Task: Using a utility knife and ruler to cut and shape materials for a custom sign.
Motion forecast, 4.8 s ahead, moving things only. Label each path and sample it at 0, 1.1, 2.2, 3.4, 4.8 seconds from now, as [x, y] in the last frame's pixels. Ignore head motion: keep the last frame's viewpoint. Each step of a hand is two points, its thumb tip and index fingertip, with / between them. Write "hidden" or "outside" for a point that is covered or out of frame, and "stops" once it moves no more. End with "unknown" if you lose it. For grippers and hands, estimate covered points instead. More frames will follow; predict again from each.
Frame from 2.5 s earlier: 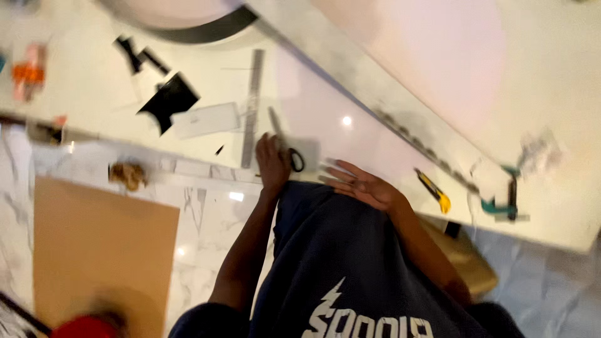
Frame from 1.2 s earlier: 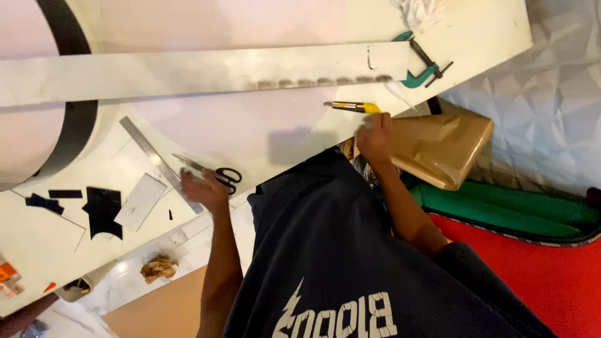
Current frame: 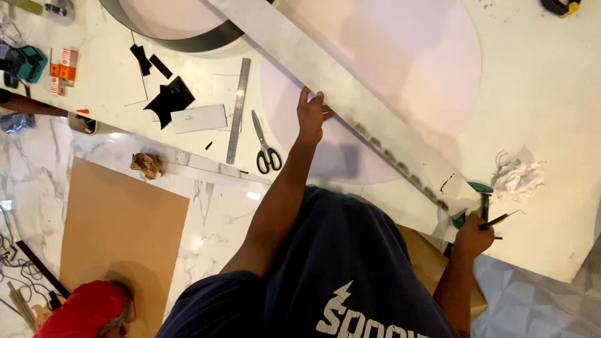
yellow and black utility knife: [494, 222] [466, 225] [482, 223] [495, 225] [499, 227]
long white metal straightedge: [329, 83] [320, 89] [350, 97] [344, 98] [344, 98]
left hand: [321, 94]/[317, 87] [309, 95]/[308, 96] [425, 200]/[430, 193] [426, 195]/[461, 195] [434, 199]/[465, 197]
right hand: [476, 212]/[472, 222] [452, 221]/[459, 227] [487, 221]/[477, 228] [485, 212]/[477, 195] [488, 207]/[483, 201]

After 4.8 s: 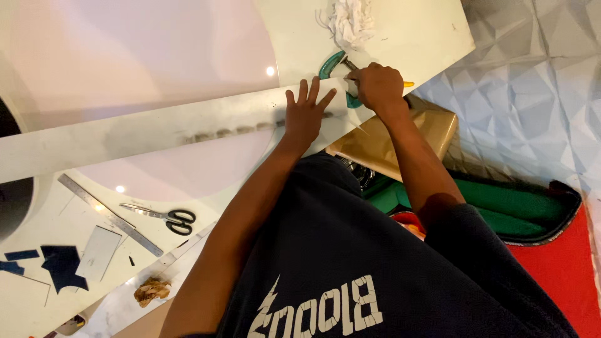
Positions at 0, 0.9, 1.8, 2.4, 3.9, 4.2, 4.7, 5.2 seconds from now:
yellow and black utility knife: [383, 82] [381, 84] [365, 86] [363, 94] [254, 178] [180, 227] [176, 231] [158, 235]
steel ruler: [110, 215] [110, 215] [110, 215] [110, 215] [66, 250] [59, 252] stops
long white metal straightedge: [155, 131] [155, 131] [155, 131] [161, 136] [100, 125] stops
light grey rectangular sheet piece: [99, 253] [99, 253] [99, 253] [99, 253] [99, 253] [105, 250] [108, 244] [90, 251]
left hand: [319, 118]/[334, 92] [323, 117]/[334, 92] [320, 118]/[333, 93] [304, 131]/[298, 102] [130, 257]/[128, 251] [100, 268]/[73, 265] [104, 257]/[76, 250] [101, 250]/[74, 244]
right hand: [356, 81]/[350, 79] [354, 86]/[357, 86] [361, 85]/[352, 79] [340, 81]/[347, 80] [239, 150]/[234, 154] [165, 230]/[181, 231] [155, 244]/[149, 221] [150, 247]/[151, 225]

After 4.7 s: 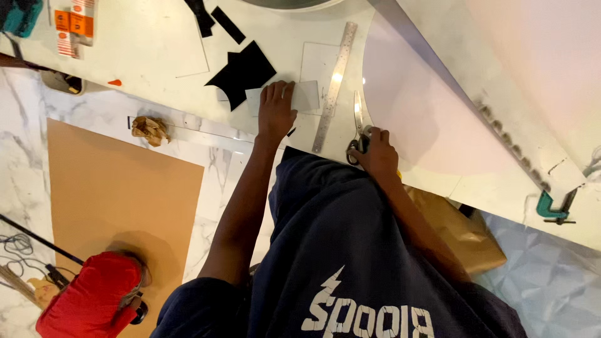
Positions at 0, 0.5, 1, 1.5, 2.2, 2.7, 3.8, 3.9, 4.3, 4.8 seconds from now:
yellow and black utility knife: [387, 163] [377, 153] [366, 142] [355, 146] [341, 120] [354, 125] [358, 130] [361, 128] [366, 122] [359, 122]
black-handled scissors: [360, 133] [357, 131] [357, 134] [342, 140] [284, 85] [277, 57] [266, 70] stops
steel ruler: [334, 87] [334, 87] [334, 87] [334, 87] [337, 93] [334, 84] [349, 87] [351, 85] [356, 80] [351, 83]
light grey rectangular sheet piece: [285, 98] [294, 95] [298, 96] [298, 96] [298, 96] [298, 96] [303, 110] [306, 115] [289, 114] [282, 110]
left hand: [293, 110]/[291, 83] [305, 106]/[303, 80] [332, 132]/[324, 139] [321, 121]/[318, 112] [293, 82]/[288, 83] [281, 61]/[276, 55] [310, 118]/[312, 88] [314, 122]/[318, 93] [305, 117]/[303, 86] [295, 104]/[277, 84]
right hand: [352, 150]/[371, 132] [351, 149]/[366, 136] [347, 147]/[366, 135] [337, 148]/[356, 136] [333, 127]/[346, 112] [344, 125]/[361, 125] [351, 129]/[356, 137] [355, 125]/[359, 137] [359, 119]/[363, 129] [352, 122]/[355, 107]

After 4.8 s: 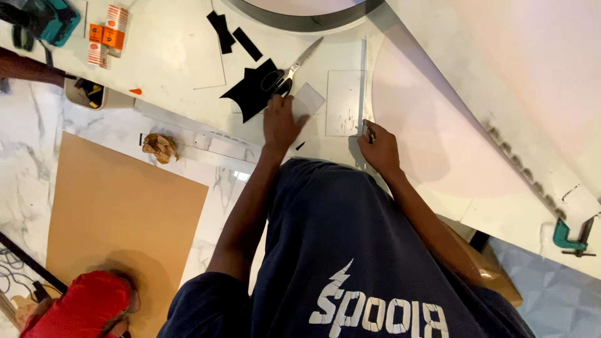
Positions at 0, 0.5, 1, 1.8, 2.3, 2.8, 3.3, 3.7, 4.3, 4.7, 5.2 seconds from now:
yellow and black utility knife: [370, 136] [372, 140] [371, 141] [385, 148] [390, 144] [384, 148] [380, 143] [383, 150] [361, 145] [353, 146] [350, 144]
steel ruler: [362, 99] [364, 101] [362, 101] [374, 110] [377, 99] [378, 102] [373, 98] [375, 108] [352, 108] [343, 106] [343, 103]
black and white offcut with curved notch: [253, 90] [246, 89] [226, 93] [336, 123] [343, 109] [333, 107] [339, 107] [346, 101] stops
left hand: [307, 118]/[291, 98] [250, 117]/[227, 83] [229, 123]/[206, 87] [327, 114]/[318, 118] [325, 87]/[316, 111] [312, 112]/[306, 115] [324, 127]/[321, 100] [337, 120]/[337, 99] [338, 119]/[347, 92] stops
right hand: [363, 135]/[366, 122] [365, 143]/[367, 123] [363, 142]/[364, 126] [375, 145]/[382, 126] [381, 137]/[382, 130] [377, 132]/[379, 126] [375, 128]/[377, 121] [369, 135]/[378, 126] [346, 146]/[358, 123] [341, 150]/[351, 123] [342, 146]/[352, 117]

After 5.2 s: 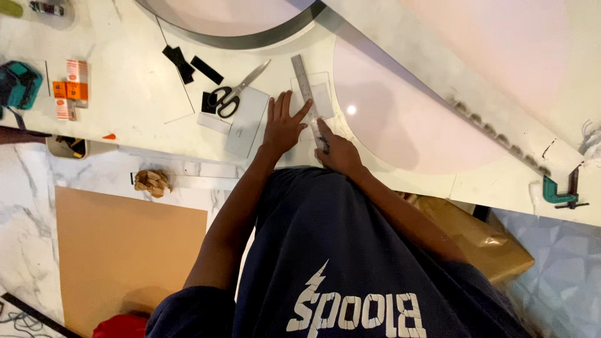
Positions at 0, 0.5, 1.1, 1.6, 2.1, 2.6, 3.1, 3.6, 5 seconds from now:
left hand: [306, 124]/[311, 99] [306, 123]/[307, 96] [305, 123]/[307, 97] [319, 126]/[306, 95] stops

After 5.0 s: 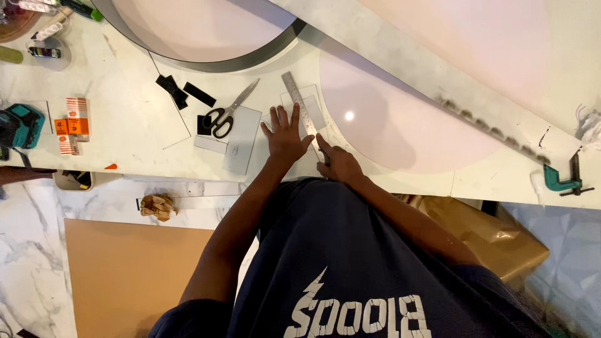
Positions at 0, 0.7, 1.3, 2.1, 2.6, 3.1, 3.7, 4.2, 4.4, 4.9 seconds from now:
left hand: [313, 137]/[296, 105] [313, 137]/[296, 105] [311, 138]/[296, 106] [309, 125]/[297, 104] stops

